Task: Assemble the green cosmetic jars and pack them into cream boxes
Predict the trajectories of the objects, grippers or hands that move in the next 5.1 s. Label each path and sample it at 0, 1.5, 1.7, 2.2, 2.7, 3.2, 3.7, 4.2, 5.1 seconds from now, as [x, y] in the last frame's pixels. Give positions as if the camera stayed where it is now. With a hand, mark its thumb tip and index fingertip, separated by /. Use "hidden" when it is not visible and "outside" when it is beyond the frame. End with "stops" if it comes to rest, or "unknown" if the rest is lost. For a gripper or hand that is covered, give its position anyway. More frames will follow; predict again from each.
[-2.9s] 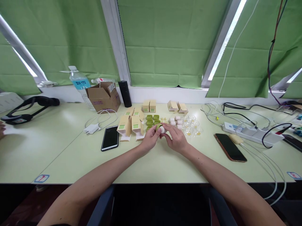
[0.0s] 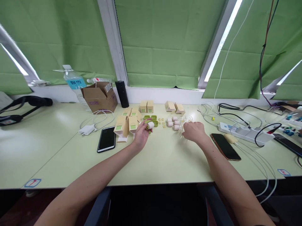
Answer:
green square jar lid: [147, 126] [159, 129] [159, 130] [160, 131] [160, 132] [161, 127] [161, 127] [161, 127] [160, 132]
clear plastic jar body: [183, 134] [160, 135] [160, 135] [160, 137] [161, 137] [161, 132] [161, 131] [161, 131] [161, 136]
left hand: [148, 123]/[150, 121] [157, 133]/[161, 126] [157, 134]/[161, 126] [159, 134]/[162, 127] [158, 133]/[159, 123] [161, 135]/[157, 126] [160, 133]/[158, 125] [160, 133]/[158, 126] [156, 134]/[158, 128]
right hand: [185, 133]/[186, 132] [162, 140]/[157, 133] [162, 139]/[158, 132] [162, 141]/[158, 132] [161, 140]/[159, 130] [161, 134]/[164, 124] [160, 132]/[163, 125] [159, 134]/[163, 126] [160, 137]/[161, 130]

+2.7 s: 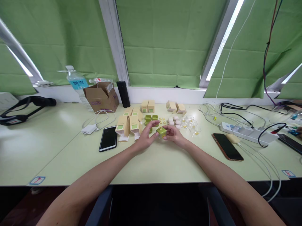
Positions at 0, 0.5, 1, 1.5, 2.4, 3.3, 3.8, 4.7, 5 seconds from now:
cream box with green label: [171, 107] [171, 107] [171, 107] [171, 107] [171, 107] [171, 107] [170, 106] [150, 113] [157, 118]
left hand: [160, 133]/[160, 123] [162, 134]/[159, 125] [161, 132]/[159, 125] [161, 132]/[160, 126] [157, 133]/[159, 128] [156, 133]/[160, 129] [155, 131]/[158, 126] [148, 118]/[146, 115] [155, 124]/[150, 120]
right hand: [162, 139]/[160, 130] [162, 133]/[165, 124] [162, 132]/[164, 125] [160, 133]/[164, 126] [162, 137]/[162, 130] [176, 114]/[175, 110] [173, 111]/[172, 112] [164, 134]/[161, 130] [166, 133]/[166, 120]

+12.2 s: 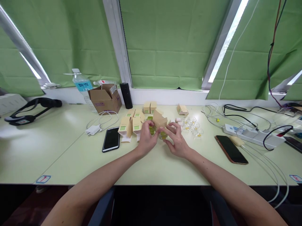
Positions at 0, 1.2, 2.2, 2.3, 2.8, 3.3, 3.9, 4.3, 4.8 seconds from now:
green square jar lid: [164, 134] [175, 124] [168, 129] [169, 129] [164, 135] [164, 137] [163, 136] [163, 136] hidden
clear plastic jar body: hidden [174, 129] [163, 131] [165, 130] hidden hidden hidden hidden hidden
cream box with green label: [159, 121] [164, 137] stops
left hand: [159, 129]/[154, 126] [160, 138]/[162, 126] [158, 133]/[164, 126] [157, 134]/[163, 125] [157, 138]/[164, 124] [158, 138]/[164, 124] [156, 136]/[161, 123] [156, 135]/[162, 124] [163, 132]/[158, 126]
right hand: [166, 139]/[161, 127] [175, 129]/[176, 121] [167, 136]/[172, 126] [169, 135]/[172, 126] [167, 136]/[165, 136] [165, 135]/[164, 137] [169, 130]/[170, 128] [166, 132]/[167, 131] [166, 133]/[167, 132]

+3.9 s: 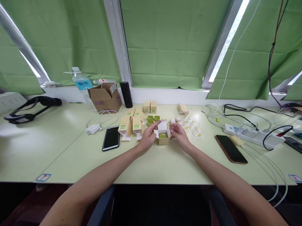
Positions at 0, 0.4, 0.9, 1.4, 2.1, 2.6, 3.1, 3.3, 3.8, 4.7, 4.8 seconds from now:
left hand: [156, 136]/[161, 122] [156, 134]/[162, 123] [163, 132]/[158, 125] [162, 134]/[162, 132] [162, 136]/[162, 136] [161, 138]/[161, 138] [157, 131]/[158, 131] [155, 131]/[158, 130] [156, 134]/[161, 133] [158, 137]/[163, 130] [157, 136]/[162, 129]
right hand: [169, 130]/[170, 127] [166, 131]/[167, 131] [165, 132]/[167, 131] [168, 134]/[167, 131] [167, 136]/[167, 137] [168, 137]/[167, 140] [172, 134]/[171, 129] [172, 132]/[172, 129] [168, 133]/[166, 132] [166, 140]/[166, 132] [166, 139]/[167, 130]

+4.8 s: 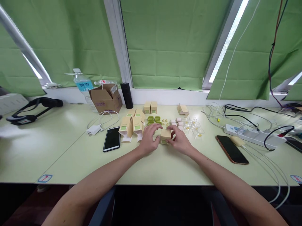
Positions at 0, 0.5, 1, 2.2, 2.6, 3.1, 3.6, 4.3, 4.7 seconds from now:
cream box with green label: [166, 137] [169, 109] [163, 108] [160, 106] stops
green square jar lid: hidden hidden hidden [151, 131] [152, 130] [156, 127] [158, 128] [159, 128] [163, 131]
left hand: [157, 137]/[162, 130] [159, 137]/[165, 133] [160, 138]/[166, 134] [162, 143]/[168, 143] [156, 130]/[151, 125] [155, 132]/[157, 123] [157, 132]/[159, 125] [159, 132]/[160, 123] [163, 136]/[164, 127]
right hand: [167, 140]/[167, 131] [170, 111]/[172, 104] [166, 113]/[164, 109] [170, 132]/[168, 132] [168, 140]/[167, 139] [166, 137]/[165, 133] [163, 136]/[165, 133] [171, 130]/[169, 129] [169, 132]/[167, 133]

